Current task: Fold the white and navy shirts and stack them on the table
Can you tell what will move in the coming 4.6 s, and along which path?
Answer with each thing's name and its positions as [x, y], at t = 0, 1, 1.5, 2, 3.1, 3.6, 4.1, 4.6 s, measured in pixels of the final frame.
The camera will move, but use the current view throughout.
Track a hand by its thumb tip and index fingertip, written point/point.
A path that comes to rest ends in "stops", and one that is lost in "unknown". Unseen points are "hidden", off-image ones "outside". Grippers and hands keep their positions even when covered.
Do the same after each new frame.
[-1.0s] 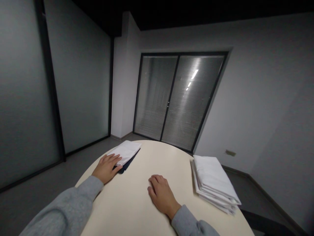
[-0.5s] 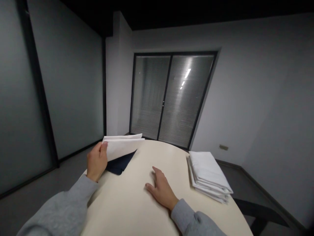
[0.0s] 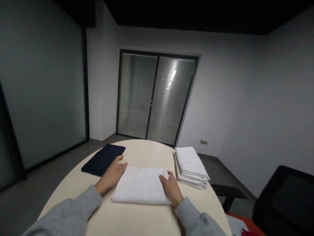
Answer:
white shirt: [141, 185] [138, 188] [139, 194] [147, 198] [146, 192] [142, 192] [141, 204] [143, 195]
left hand: [126, 162]/[125, 157] [135, 174]/[138, 167] [131, 210]/[138, 209] [137, 207]/[145, 203] [152, 183]/[156, 174] [151, 172]/[156, 170] [154, 170]/[155, 169] outside/[143, 221]
right hand: [161, 174]/[162, 168] [148, 178]/[147, 161] unknown

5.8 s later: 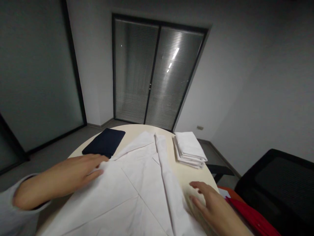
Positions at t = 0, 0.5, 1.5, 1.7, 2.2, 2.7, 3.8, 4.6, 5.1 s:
white shirt: [137, 187] [141, 174] [135, 170] [137, 174] [135, 182] [132, 177] [143, 180] [149, 190] [142, 198]
left hand: [102, 169]/[108, 163] [151, 152]/[149, 145] [120, 214]/[132, 189] [118, 212]/[130, 189] [118, 212]/[129, 190] [118, 210]/[129, 189] [120, 207]/[129, 187] [161, 158]/[160, 148] [112, 120]/[112, 112]
right hand: [191, 196]/[188, 186] [146, 207]/[142, 195] [175, 199]/[167, 180] [190, 196]/[185, 177] [146, 194]/[144, 172] [136, 174]/[137, 163] [209, 161]/[205, 153] [162, 196]/[159, 181] [164, 194]/[161, 180]

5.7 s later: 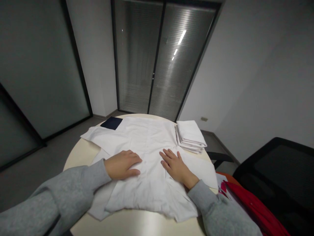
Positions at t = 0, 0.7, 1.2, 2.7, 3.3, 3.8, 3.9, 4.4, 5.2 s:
white shirt: [146, 164] [143, 168] [142, 171] [138, 165] [130, 163] [138, 159] [138, 156] [139, 156] [133, 161]
left hand: [141, 172]/[144, 163] outside outside/[151, 227] [125, 221]/[139, 210] [124, 222]/[137, 209] [151, 154]/[153, 145] [158, 153]/[162, 146] [131, 121]/[132, 117] [106, 141]/[99, 134]
right hand: [163, 162]/[160, 153] [163, 161]/[160, 153] [187, 162]/[182, 161] [231, 163]/[250, 160] [136, 174]/[133, 161] [138, 176]/[135, 165] [138, 176]/[136, 167] [138, 175]/[134, 159] [141, 163]/[141, 146]

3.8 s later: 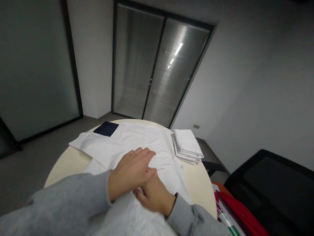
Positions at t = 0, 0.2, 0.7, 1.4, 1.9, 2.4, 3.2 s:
white shirt: [136, 174] [136, 169] [138, 169] [130, 175] [126, 171] [125, 170] [143, 170]
left hand: [152, 169]/[154, 159] [157, 166]/[162, 158] [130, 130]/[131, 125] [101, 151]/[92, 142] [83, 144]/[78, 135] unknown
right hand: [135, 193]/[132, 180] [136, 194]/[133, 182] [136, 193]/[132, 173] [139, 177]/[139, 158] [140, 140]/[144, 128] [110, 170]/[111, 151] [179, 156]/[179, 150]

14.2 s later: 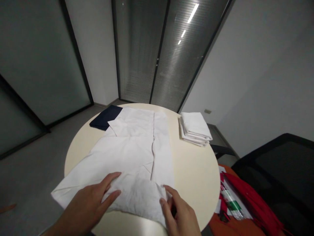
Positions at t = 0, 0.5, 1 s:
left hand: [117, 190]/[120, 176] [130, 214]/[137, 185] [159, 204]/[162, 184]
right hand: [161, 202]/[163, 191] [168, 198]/[162, 184] [153, 171]/[157, 176]

